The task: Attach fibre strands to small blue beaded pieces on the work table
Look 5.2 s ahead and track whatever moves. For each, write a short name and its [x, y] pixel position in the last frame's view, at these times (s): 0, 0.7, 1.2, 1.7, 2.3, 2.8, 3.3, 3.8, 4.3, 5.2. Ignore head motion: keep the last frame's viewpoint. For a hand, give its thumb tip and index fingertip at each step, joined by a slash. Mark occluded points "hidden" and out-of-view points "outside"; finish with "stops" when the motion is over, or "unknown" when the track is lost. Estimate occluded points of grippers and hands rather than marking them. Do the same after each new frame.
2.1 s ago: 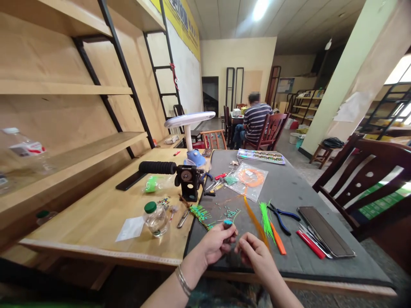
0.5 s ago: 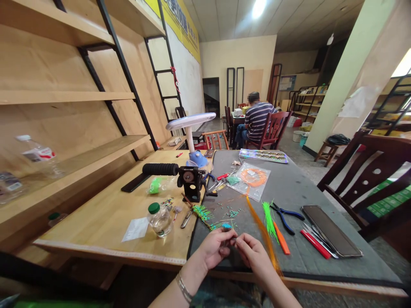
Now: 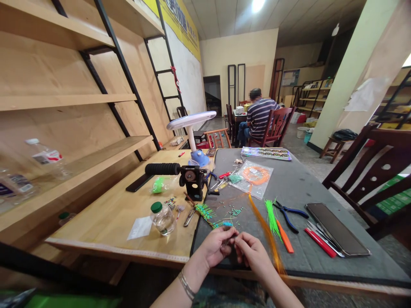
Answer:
small blue beaded piece: [227, 224] [227, 224] [227, 225] [228, 225] [228, 224] [233, 212] [232, 206] [233, 199] stops
thin green fibre strand: [236, 234] [235, 234] [236, 234] [236, 234] [237, 231] [240, 222] [240, 218] [240, 210] stops
left hand: [236, 229]/[235, 232] [236, 228]/[235, 232] [236, 227]/[235, 232] [236, 228]/[235, 233] [238, 228]/[237, 232] [243, 215]/[239, 220] [242, 208]/[239, 213] [243, 201]/[239, 205] stops
right hand: [234, 236]/[235, 246] [232, 235]/[233, 244] [233, 235]/[234, 245] [233, 235]/[234, 244] [235, 232]/[236, 242] [240, 225]/[242, 231] [240, 220]/[242, 223] [240, 212]/[242, 216] [241, 210]/[243, 214] [241, 211]/[240, 212]

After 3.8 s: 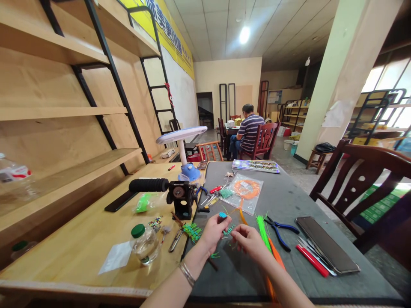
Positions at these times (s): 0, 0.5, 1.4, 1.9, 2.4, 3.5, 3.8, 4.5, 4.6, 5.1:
small blue beaded piece: [223, 216] [223, 215] [225, 217] [228, 219] [232, 223] [243, 244] [242, 262] [245, 273] stops
thin green fibre strand: [230, 228] [232, 225] [231, 225] [233, 225] [238, 222] [247, 246] [248, 263] [252, 274] stops
left hand: [233, 218]/[230, 222] [234, 217]/[230, 221] [235, 218]/[232, 222] [237, 221]/[235, 225] [235, 226]/[237, 228] [244, 243]/[248, 240] [244, 261]/[249, 261] [248, 271]/[251, 272] [247, 270]/[250, 271] [245, 269]/[249, 270]
right hand: [231, 230]/[233, 234] [232, 228]/[233, 232] [232, 229]/[231, 230] [233, 230]/[232, 230] [242, 221]/[238, 222] [247, 235]/[241, 231] [259, 264]/[260, 244] [260, 281]/[259, 256] [259, 281]/[258, 257] [255, 279]/[254, 256]

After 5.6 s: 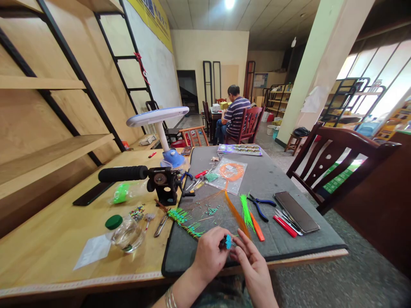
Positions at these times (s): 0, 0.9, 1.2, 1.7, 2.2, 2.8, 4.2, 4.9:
small blue beaded piece: [228, 242] [222, 221] [223, 224] [224, 227] [224, 227] [220, 224] [215, 222] [215, 221]
red lighter: [284, 226] [265, 228] [240, 233] [238, 233] [238, 233] hidden [285, 235] [285, 235]
thin green fibre strand: [234, 241] [230, 219] [229, 221] [231, 224] [230, 224] hidden [226, 223] [221, 225]
left hand: [230, 241]/[233, 242] [221, 223]/[227, 223] [219, 224]/[227, 224] [219, 227]/[228, 225] [218, 228]/[228, 226] [224, 226]/[226, 228] [227, 223]/[224, 225] [219, 225]/[220, 227]
right hand: [238, 248]/[237, 230] [263, 220]/[261, 221] [240, 215]/[233, 233] [237, 219]/[233, 234] [237, 219]/[233, 234] [263, 222]/[262, 232] [230, 222]/[228, 217] [221, 220]/[224, 226]

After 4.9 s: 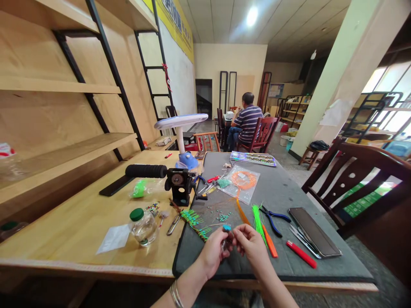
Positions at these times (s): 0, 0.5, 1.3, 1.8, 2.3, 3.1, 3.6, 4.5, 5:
small blue beaded piece: [227, 228] [228, 228] [224, 228] [225, 228] [222, 232] [209, 206] [221, 219] [219, 194] [221, 198]
thin green fibre strand: [232, 233] [232, 233] [233, 237] [234, 234] [234, 234] [224, 232] [233, 225] [230, 211] [231, 210]
left hand: [230, 233]/[232, 235] [233, 232]/[232, 237] [233, 232]/[228, 236] [233, 232]/[230, 238] [239, 234]/[235, 239] [219, 201]/[222, 209] [232, 220]/[231, 225] [228, 196]/[226, 199] [231, 199]/[230, 204]
right hand: [233, 228]/[235, 235] [232, 228]/[234, 234] [232, 237]/[235, 231] [233, 234]/[236, 229] [237, 232]/[236, 228] [227, 235]/[229, 250] [233, 226]/[230, 232] [233, 214]/[230, 221] [236, 214]/[232, 214]

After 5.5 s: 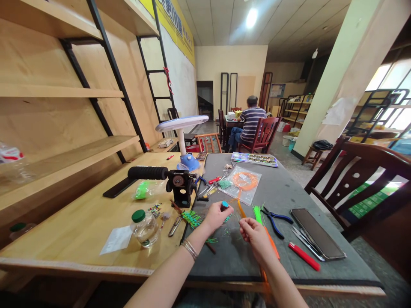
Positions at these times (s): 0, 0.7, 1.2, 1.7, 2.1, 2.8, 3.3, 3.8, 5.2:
small blue beaded piece: [225, 205] [231, 211] [224, 216] [225, 217] [226, 219] [227, 217] [232, 227] [228, 221] [230, 223]
thin green fibre strand: [237, 216] [240, 225] [233, 227] [233, 227] [234, 226] [236, 222] [241, 230] stops
left hand: [233, 209]/[232, 213] [230, 215]/[230, 217] [235, 221]/[230, 225] [234, 222]/[231, 226] [237, 225]/[234, 228] [237, 220]/[236, 223] [242, 231]/[241, 235] [241, 228]/[238, 228] [241, 229]/[241, 229]
right hand: [239, 220]/[241, 226] [242, 226]/[243, 233] [235, 226]/[236, 233] [235, 227]/[236, 233] [235, 225]/[234, 232] [238, 223]/[237, 227] [245, 220]/[246, 226] [241, 230]/[243, 238] [240, 229]/[241, 235]

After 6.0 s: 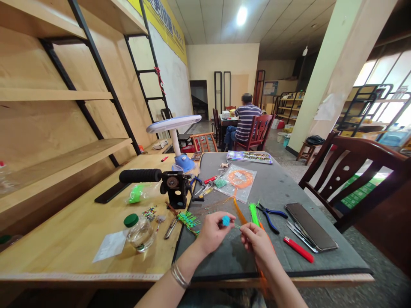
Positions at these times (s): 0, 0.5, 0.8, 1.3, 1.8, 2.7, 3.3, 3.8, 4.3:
small blue beaded piece: [225, 221] [220, 214] [219, 215] [218, 215] [221, 219] [221, 218] [230, 227] [226, 220] [223, 220]
thin green fibre strand: [236, 227] [235, 222] [232, 221] [232, 219] [233, 224] [240, 223] [238, 228] [237, 227] [233, 227]
left hand: [233, 223]/[236, 218] [235, 220]/[233, 215] [235, 220]/[232, 214] [233, 218]/[231, 212] [234, 225]/[233, 220] [232, 222]/[231, 227] [238, 228]/[241, 229] [236, 223]/[236, 228] [234, 221]/[231, 227]
right hand: [239, 225]/[243, 233] [237, 224]/[238, 223] [231, 224]/[231, 223] [231, 222]/[235, 226] [235, 227]/[238, 230] [246, 224]/[247, 229] [238, 227]/[239, 233] [239, 224]/[238, 230] [237, 227]/[237, 232]

